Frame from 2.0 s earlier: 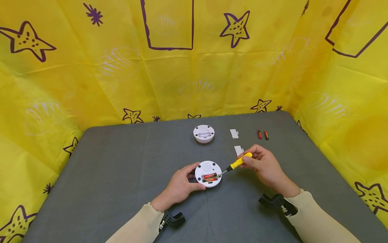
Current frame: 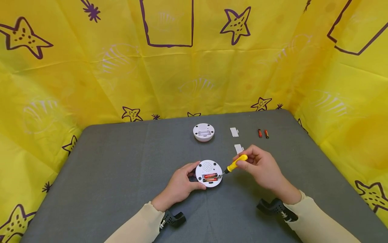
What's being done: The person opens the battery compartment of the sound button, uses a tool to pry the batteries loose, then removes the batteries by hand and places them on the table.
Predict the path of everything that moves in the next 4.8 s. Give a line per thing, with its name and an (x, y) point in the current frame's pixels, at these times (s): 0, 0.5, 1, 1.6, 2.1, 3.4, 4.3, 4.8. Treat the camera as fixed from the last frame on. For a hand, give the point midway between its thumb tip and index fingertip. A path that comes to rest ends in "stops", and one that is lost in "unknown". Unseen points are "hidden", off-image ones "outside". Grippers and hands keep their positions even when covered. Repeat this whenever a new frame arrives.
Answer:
yellow-handled screwdriver: (233, 166) (232, 168) (235, 166) (231, 166) (238, 164) (254, 146) (303, 138) (301, 149)
right hand: (237, 163) (235, 167) (241, 162) (239, 163) (245, 158) (267, 144) (301, 140) (301, 153)

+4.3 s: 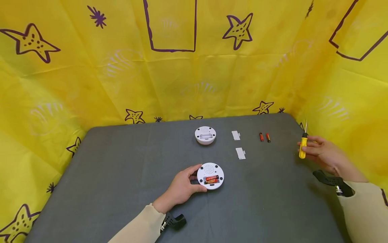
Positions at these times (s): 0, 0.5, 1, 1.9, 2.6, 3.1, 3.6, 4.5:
yellow-handled screwdriver: (304, 142) (303, 153) (303, 159) stops
right hand: (303, 144) (303, 157) (302, 160) (315, 127) (226, 169) (218, 175) (215, 177) (215, 180)

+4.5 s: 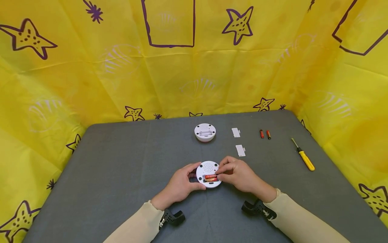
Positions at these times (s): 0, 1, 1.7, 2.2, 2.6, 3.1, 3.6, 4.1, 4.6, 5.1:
red and black battery: (210, 176) (229, 162) (256, 146) (266, 148) (268, 147) (266, 149) stops
right hand: (214, 178) (227, 157) (254, 143) (265, 146) (266, 145) (264, 146) (264, 146) (269, 134) (240, 146) (218, 170)

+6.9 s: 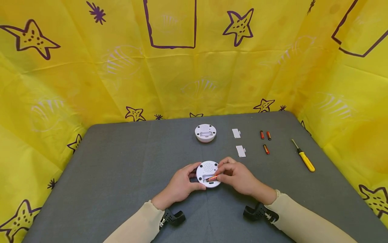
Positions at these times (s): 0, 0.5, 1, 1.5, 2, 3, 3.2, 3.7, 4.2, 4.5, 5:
red and black battery: (212, 179) (224, 159) (242, 151) (263, 145) (279, 143) (275, 147) stops
right hand: (214, 178) (224, 161) (243, 146) (262, 140) (279, 138) (273, 145) (272, 146) (263, 140) (218, 174) (214, 175) unknown

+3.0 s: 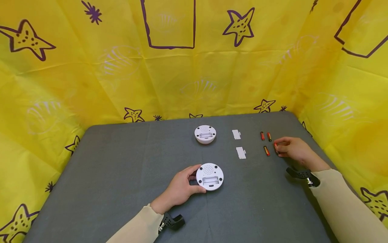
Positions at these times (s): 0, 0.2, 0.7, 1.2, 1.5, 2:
right hand: (274, 147) (272, 147) (264, 142) (218, 177) (214, 178) unknown

